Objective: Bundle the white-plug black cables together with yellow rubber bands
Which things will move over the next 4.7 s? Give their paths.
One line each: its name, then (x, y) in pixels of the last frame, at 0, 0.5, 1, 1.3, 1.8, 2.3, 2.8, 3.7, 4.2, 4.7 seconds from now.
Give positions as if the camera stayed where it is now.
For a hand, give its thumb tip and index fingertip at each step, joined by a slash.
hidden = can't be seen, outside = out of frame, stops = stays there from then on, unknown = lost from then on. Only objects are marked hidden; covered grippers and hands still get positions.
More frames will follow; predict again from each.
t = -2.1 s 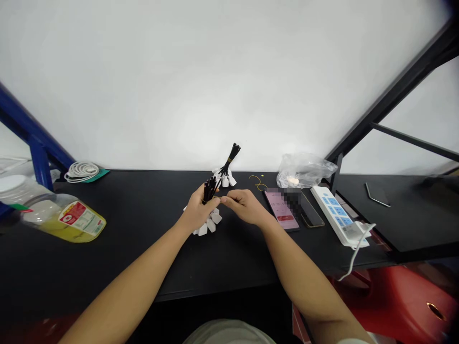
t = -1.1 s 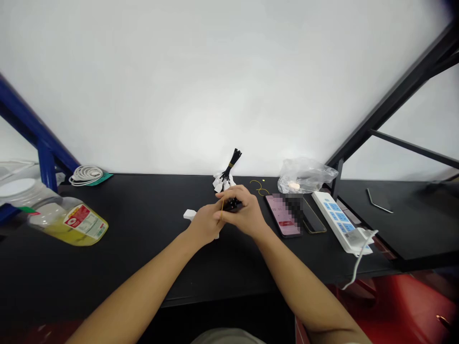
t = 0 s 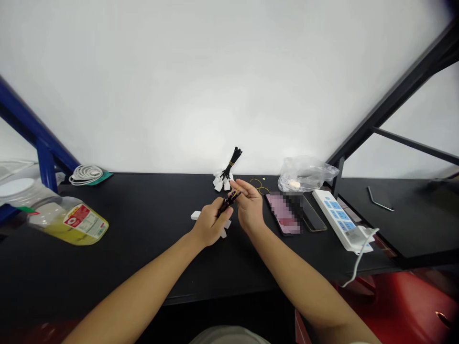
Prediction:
left hand: (230, 207)/(227, 212) (230, 207)/(227, 213) (232, 208)/(230, 201) (228, 207)/(223, 192) (221, 195)/(220, 202) (227, 203)/(230, 203) (229, 207)/(232, 206) (234, 210)/(237, 197) (232, 208)/(221, 205) (230, 222)/(228, 212)
right hand: (233, 190)/(237, 182) (245, 195)/(242, 180) (220, 204)/(226, 187) (223, 202)/(228, 181) (233, 198)/(227, 187) (234, 190)/(237, 180) (245, 194)/(243, 172) (226, 210)/(220, 192) (223, 202)/(221, 203) (224, 200)/(220, 196)

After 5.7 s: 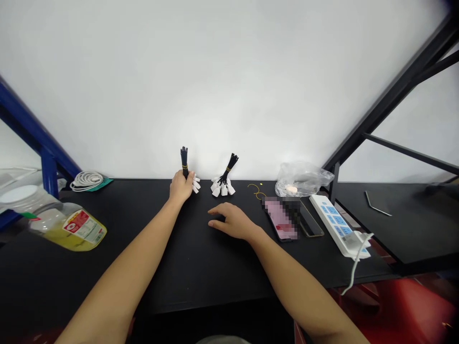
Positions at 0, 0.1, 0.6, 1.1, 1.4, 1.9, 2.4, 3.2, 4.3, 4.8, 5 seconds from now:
bunch of black cables with white plugs: (186, 174) (190, 175) (190, 176) (190, 176) (190, 176) (190, 176) (190, 186) (214, 219) (215, 228) (212, 230) (211, 233)
yellow rubber band: (184, 166) (189, 167) (190, 167) (190, 167) (190, 167) (188, 170) (188, 178) (217, 201) (224, 201) (223, 203) (223, 204)
left hand: (193, 172)/(191, 175) (196, 173)/(192, 173) (206, 189)/(207, 188) (217, 207)/(218, 212) (207, 196)/(207, 193) (196, 189)/(186, 180) (194, 185)/(192, 181) (221, 207)/(224, 208) (222, 220)/(221, 201) (221, 220)/(220, 201) (221, 224)/(221, 205)
right hand: (209, 223)/(206, 214) (211, 222)/(208, 213) (210, 227)/(208, 217) (210, 227)/(210, 221) (210, 227)/(208, 218) (210, 228)/(208, 219) (210, 227)/(208, 218) (222, 204)/(218, 201) (230, 202)/(230, 204) (226, 204)/(225, 207) (226, 207)/(226, 209)

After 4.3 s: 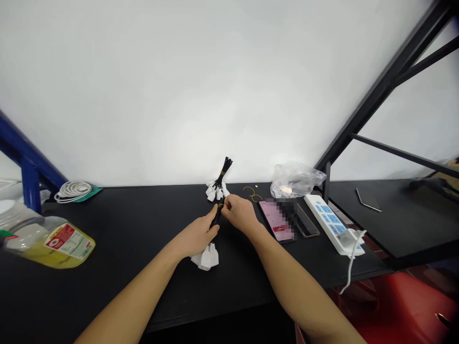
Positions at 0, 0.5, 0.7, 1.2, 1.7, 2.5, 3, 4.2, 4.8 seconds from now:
bunch of black cables with white plugs: (212, 234) (209, 237) (207, 240) (191, 224) (167, 207) (160, 208) stops
bunch of black cables with white plugs: (219, 181) (219, 181) (219, 181) (219, 181) (219, 181) (221, 181) (210, 220) (213, 237) (208, 228)
yellow rubber band: (220, 205) (218, 207) (219, 209) (232, 205) (219, 220) (227, 216) (231, 208) hidden (236, 202)
yellow rubber band: (222, 172) (222, 172) (222, 172) (222, 172) (222, 172) (221, 173) (211, 201) (223, 207) (239, 205)
left hand: (218, 226)/(217, 206) (217, 226)/(216, 206) (217, 230)/(217, 210) (201, 211)/(204, 195) (172, 202)/(168, 190) (223, 181)/(222, 181) (215, 212)/(218, 204) (221, 232)/(231, 214) (216, 221)/(216, 220)
right hand: (226, 207)/(226, 209) (222, 209)/(221, 212) (222, 211)/(223, 214) (233, 204)/(233, 206) (223, 222)/(222, 222) (230, 217)/(230, 217) (238, 210)/(238, 211) (229, 208)/(229, 210) (242, 205)/(242, 206)

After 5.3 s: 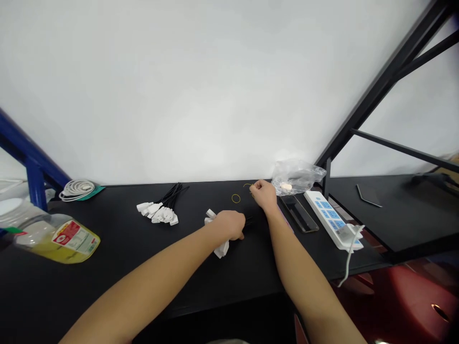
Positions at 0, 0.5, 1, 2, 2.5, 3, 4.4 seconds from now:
bunch of black cables with white plugs: (225, 230) (204, 215) (212, 200) (211, 201) (214, 200) (213, 203) (213, 204)
left hand: (242, 239)/(238, 231) (214, 212)/(213, 212) (220, 189)/(210, 193) (185, 193)/(182, 188) (218, 207)/(216, 197) (214, 196)/(219, 198) (218, 204)/(217, 215)
right hand: (252, 188)/(253, 191) (245, 201)/(246, 203) (243, 201)/(243, 202) (239, 198)/(235, 196) (223, 203)/(223, 206) (216, 220)/(218, 215) (226, 199)/(227, 202)

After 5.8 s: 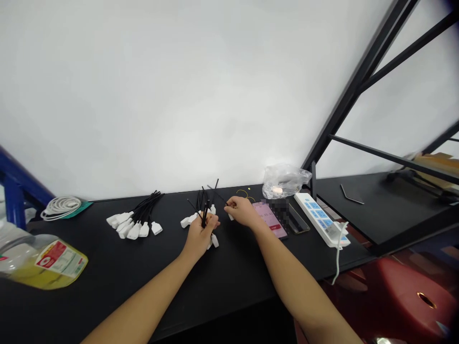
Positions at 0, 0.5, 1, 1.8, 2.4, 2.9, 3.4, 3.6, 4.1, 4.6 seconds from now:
left hand: (217, 215)/(214, 222) (213, 217)/(219, 219) (206, 211)/(215, 222) (213, 217)/(213, 230) (209, 212)/(213, 207) (220, 220)/(219, 230) (214, 216)/(213, 223) (212, 214)/(214, 215) (210, 213)/(215, 222) (212, 215)/(217, 222)
right hand: (225, 210)/(226, 209) (210, 241)/(206, 233) (207, 253)/(204, 234) (219, 213)/(218, 211) (220, 224)/(217, 220) (224, 216)/(220, 214) (217, 211)/(218, 212) (221, 209)/(222, 203) (218, 221)/(215, 221) (217, 216)/(222, 218)

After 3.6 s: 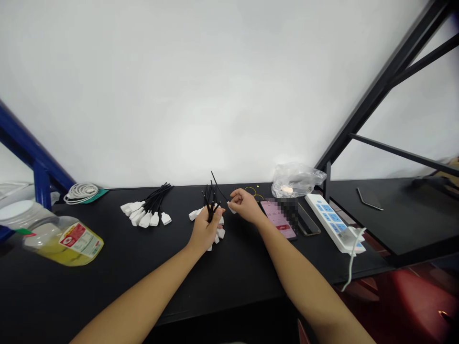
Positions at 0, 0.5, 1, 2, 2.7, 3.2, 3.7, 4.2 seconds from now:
left hand: (221, 209)/(222, 210) (219, 209)/(223, 217) (221, 210)/(225, 218) (218, 208)/(222, 212) (221, 208)/(219, 224) (210, 203)/(211, 219) (219, 207)/(218, 212) (211, 201)/(208, 202)
right hand: (229, 205)/(231, 199) (227, 217)/(223, 217) (225, 212)/(230, 214) (221, 235)/(225, 224) (214, 246)/(220, 229) (214, 243)/(221, 228) (219, 211)/(216, 207) (222, 224)/(218, 216)

